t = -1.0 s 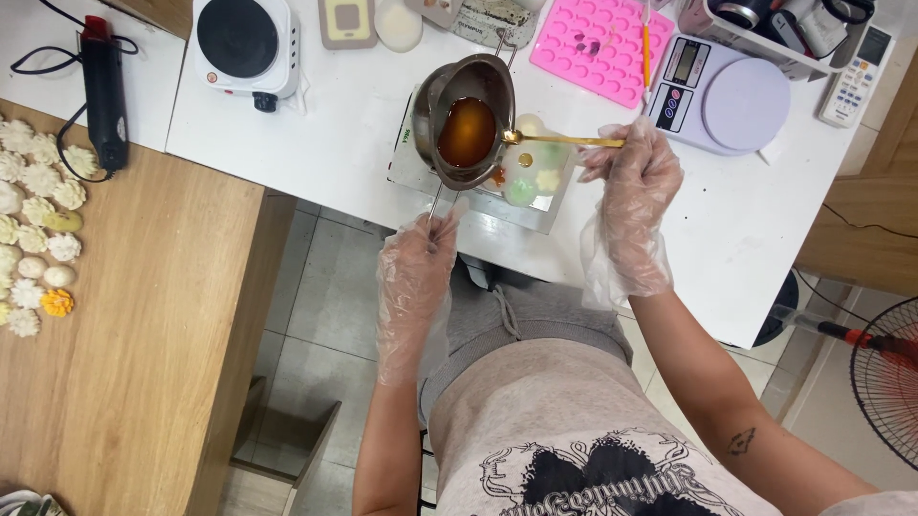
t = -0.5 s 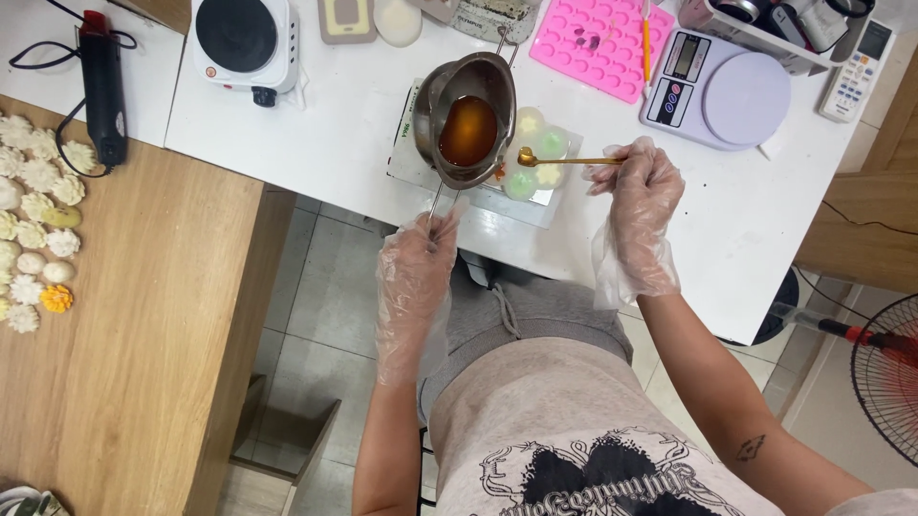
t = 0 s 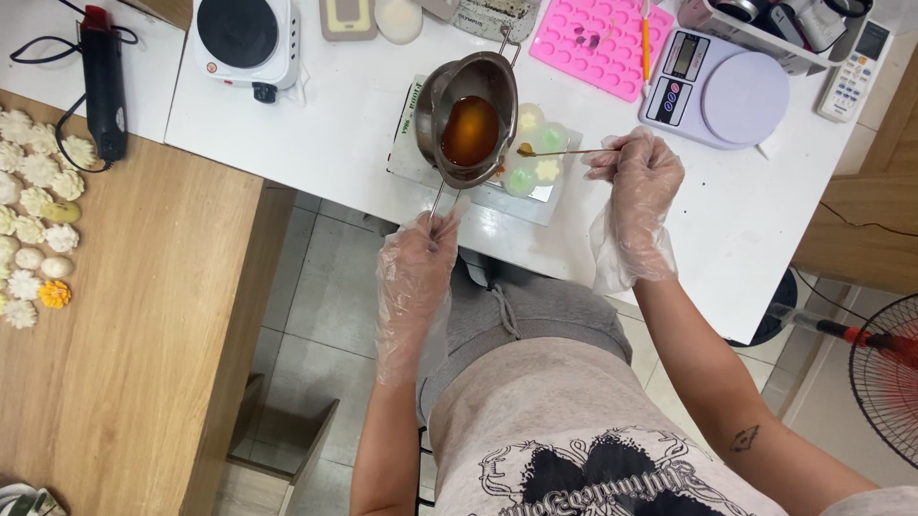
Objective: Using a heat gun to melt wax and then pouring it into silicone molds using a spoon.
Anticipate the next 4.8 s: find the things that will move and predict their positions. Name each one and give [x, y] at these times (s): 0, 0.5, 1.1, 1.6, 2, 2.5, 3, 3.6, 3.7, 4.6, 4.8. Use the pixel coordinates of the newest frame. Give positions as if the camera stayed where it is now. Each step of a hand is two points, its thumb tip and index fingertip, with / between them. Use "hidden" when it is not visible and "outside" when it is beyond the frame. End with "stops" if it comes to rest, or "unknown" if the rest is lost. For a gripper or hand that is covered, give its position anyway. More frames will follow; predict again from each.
long gold spoon: [571, 152] [572, 150] [540, 147] [530, 151] [532, 150] [568, 151] [566, 157] [556, 134] [541, 129] [528, 126] [531, 125]
right hand: [636, 134]/[614, 145] [644, 132]/[622, 146] [606, 136]/[583, 147] [593, 131]/[571, 147] [601, 126]/[579, 141] [642, 135]/[616, 147] [632, 163]/[618, 167] [637, 141]/[617, 143] [617, 136]/[601, 140] [598, 114]/[573, 125] [602, 111]/[576, 123]

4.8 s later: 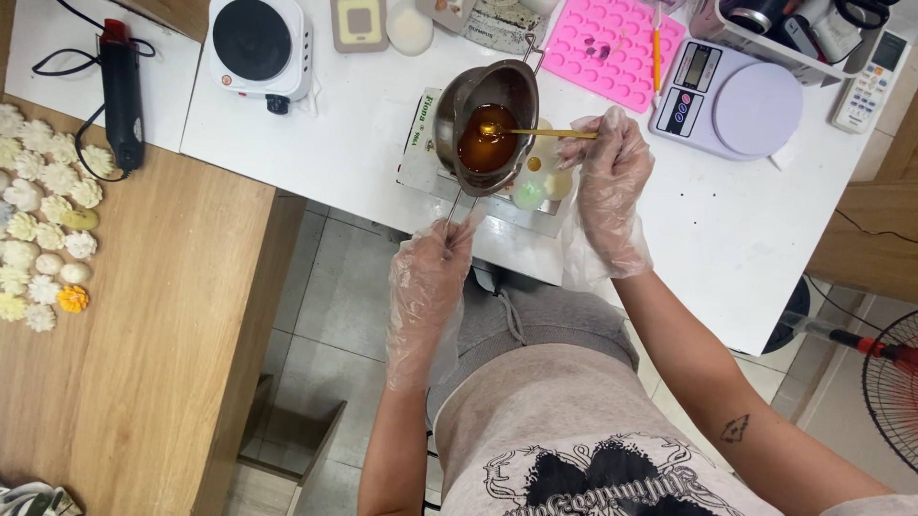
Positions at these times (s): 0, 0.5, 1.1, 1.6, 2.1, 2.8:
long gold spoon: [539, 132] [584, 159] [575, 175] [584, 160] [552, 136] [556, 140]
right hand: [610, 118]/[584, 130] [662, 152]/[633, 161] [635, 187]/[623, 191] [660, 172]/[641, 171] [608, 129]/[586, 139] [631, 129]/[603, 138]

